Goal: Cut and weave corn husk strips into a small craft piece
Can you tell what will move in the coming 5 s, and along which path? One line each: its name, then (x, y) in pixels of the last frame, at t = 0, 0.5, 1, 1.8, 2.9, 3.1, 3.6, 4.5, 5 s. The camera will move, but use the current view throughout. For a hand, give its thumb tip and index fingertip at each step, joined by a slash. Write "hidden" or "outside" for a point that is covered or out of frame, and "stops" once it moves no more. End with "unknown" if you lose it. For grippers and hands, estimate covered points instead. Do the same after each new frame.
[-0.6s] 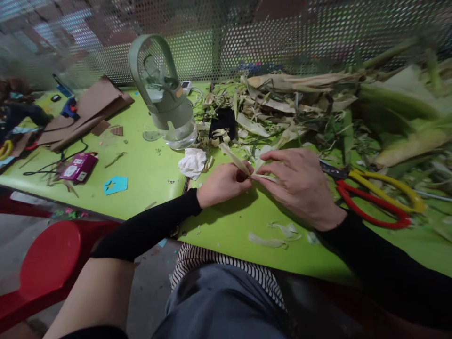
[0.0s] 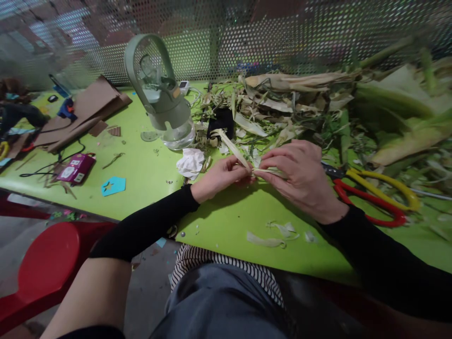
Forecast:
woven corn husk strip piece: (251, 172) (253, 176) (255, 175) (256, 178) (258, 182) (259, 182) (256, 177) (257, 166) (253, 181)
left hand: (253, 169)/(251, 169) (255, 182)/(256, 176) (256, 186)/(257, 167) (262, 186)/(257, 177) (263, 187)/(258, 180) (263, 189)/(258, 178) (272, 183)/(260, 180) (257, 168)/(253, 168) (257, 180)/(257, 180)
right hand: (256, 169)/(257, 170) (253, 171)/(252, 173) (255, 165)/(257, 169) (258, 167)/(255, 169) (263, 165)/(259, 171) (264, 163)/(260, 168) (258, 167)/(255, 167) (258, 164)/(261, 166) (259, 181)/(248, 183)

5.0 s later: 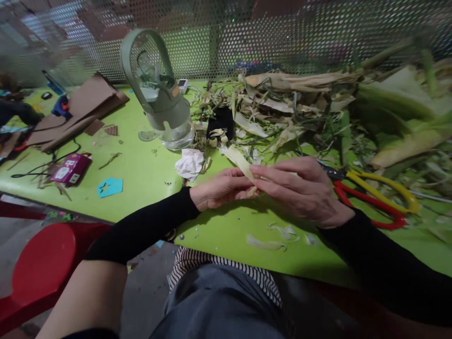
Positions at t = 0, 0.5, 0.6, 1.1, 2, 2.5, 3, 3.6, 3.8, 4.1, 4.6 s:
woven corn husk strip piece: (253, 183) (253, 177) (253, 176) (254, 177) (263, 175) (251, 171) (251, 172) (257, 171) (261, 169) (268, 175) (271, 174)
left hand: (257, 181)/(257, 182) (254, 178)/(253, 176) (256, 174)/(253, 172) (256, 186)/(256, 172) (262, 179)/(254, 175) (255, 172)/(247, 170) (261, 179)/(255, 168) (259, 176)/(257, 171) (262, 176)/(258, 170) (266, 185)/(260, 175) (266, 185)/(258, 175)
right hand: (259, 183)/(248, 185) (257, 180)/(249, 181) (257, 176)/(251, 179) (249, 181)/(256, 172) (260, 162)/(258, 160) (258, 176)/(249, 174) (253, 171)/(255, 175) (256, 169)/(266, 165) (257, 164)/(262, 171) (263, 157)/(261, 168) (285, 148)/(264, 157)

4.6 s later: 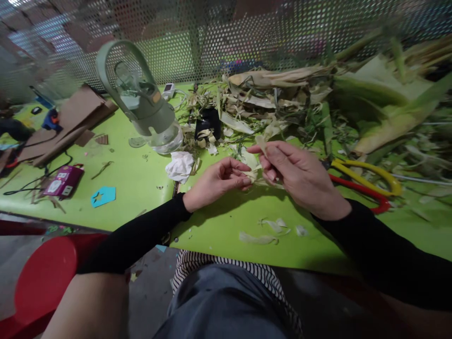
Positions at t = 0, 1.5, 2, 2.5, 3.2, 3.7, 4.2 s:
woven corn husk strip piece: (256, 169) (246, 174) (249, 178) (252, 180) (252, 178) (257, 187) (253, 184)
left hand: (252, 180)/(245, 171) (244, 180)/(245, 169) (251, 184)/(247, 175) (250, 182)/(250, 177) (254, 182)/(249, 174) (253, 190)/(251, 186) (254, 184)/(248, 180)
right hand: (263, 143)/(248, 153) (251, 171)/(249, 173) (254, 179)/(255, 185) (256, 178)/(258, 184) (255, 176)/(253, 182) (255, 185)/(260, 183) (250, 183)/(259, 177)

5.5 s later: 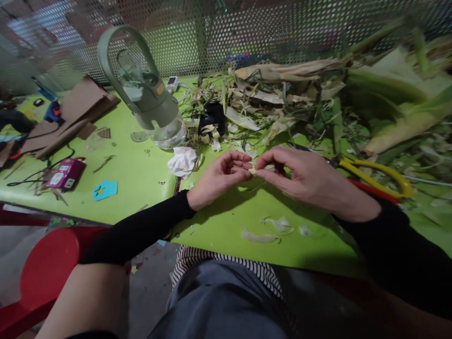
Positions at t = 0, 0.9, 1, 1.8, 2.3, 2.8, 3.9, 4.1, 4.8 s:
woven corn husk strip piece: (253, 170) (254, 173) (254, 173) (255, 172) (250, 170) (253, 172) (257, 161) (255, 159) (252, 162)
left hand: (253, 173)/(247, 159) (256, 172)/(247, 175) (254, 172)/(246, 175) (255, 172)/(247, 175) (250, 172)/(245, 166) (259, 173)/(247, 170) (253, 165)/(247, 160) (252, 167)/(247, 158) (256, 170)/(249, 166)
right hand: (255, 170)/(254, 170) (252, 175)/(246, 171) (252, 175)/(245, 173) (255, 175)/(250, 169) (253, 168)/(254, 169) (256, 171)/(255, 176) (263, 150)/(271, 154) (257, 150)/(262, 164) (249, 161)/(254, 163)

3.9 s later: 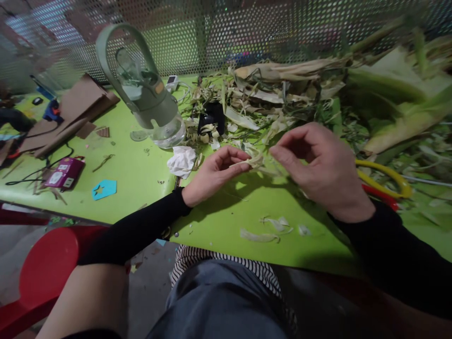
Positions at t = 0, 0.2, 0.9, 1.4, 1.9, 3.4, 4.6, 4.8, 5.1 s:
woven corn husk strip piece: (256, 161) (254, 158) (251, 162) (254, 169) (257, 166) (241, 156) (246, 158) (249, 159) (244, 159)
left hand: (252, 165)/(246, 160) (251, 166)/(246, 158) (255, 169)/(248, 166) (256, 163)/(246, 178) (250, 155)/(245, 172) (230, 138)/(226, 161) (242, 161)/(237, 173) (246, 163)/(242, 171) (242, 156)/(243, 147)
right hand: (262, 150)/(270, 154) (256, 149)/(261, 164) (248, 161)/(253, 163) (247, 153)/(256, 168) (271, 139)/(266, 148) (246, 164)/(251, 170) (251, 166)/(249, 165) (250, 165)/(250, 160) (250, 164)/(245, 170)

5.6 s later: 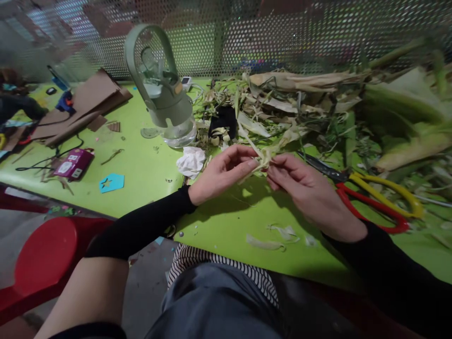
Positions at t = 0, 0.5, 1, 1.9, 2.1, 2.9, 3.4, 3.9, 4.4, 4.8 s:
woven corn husk strip piece: (263, 161) (258, 164) (262, 168) (264, 177) (265, 178) (264, 175) (253, 186) (256, 177) (260, 167) (258, 166)
left hand: (263, 161)/(256, 158) (260, 164)/(259, 163) (261, 169)/(254, 168) (260, 190)/(261, 179) (256, 186)/(262, 175) (267, 183)/(255, 178) (245, 182)/(248, 182) (258, 187)/(256, 180) (264, 165)/(249, 175) (267, 175)/(259, 175)
right hand: (263, 167)/(262, 172) (272, 172)/(258, 166) (261, 174)/(257, 178) (271, 177)/(260, 176) (273, 175)/(261, 175) (270, 180)/(265, 183) (260, 187)/(258, 190) (258, 176)/(258, 177) (261, 170)/(261, 170) (259, 169)/(260, 170)

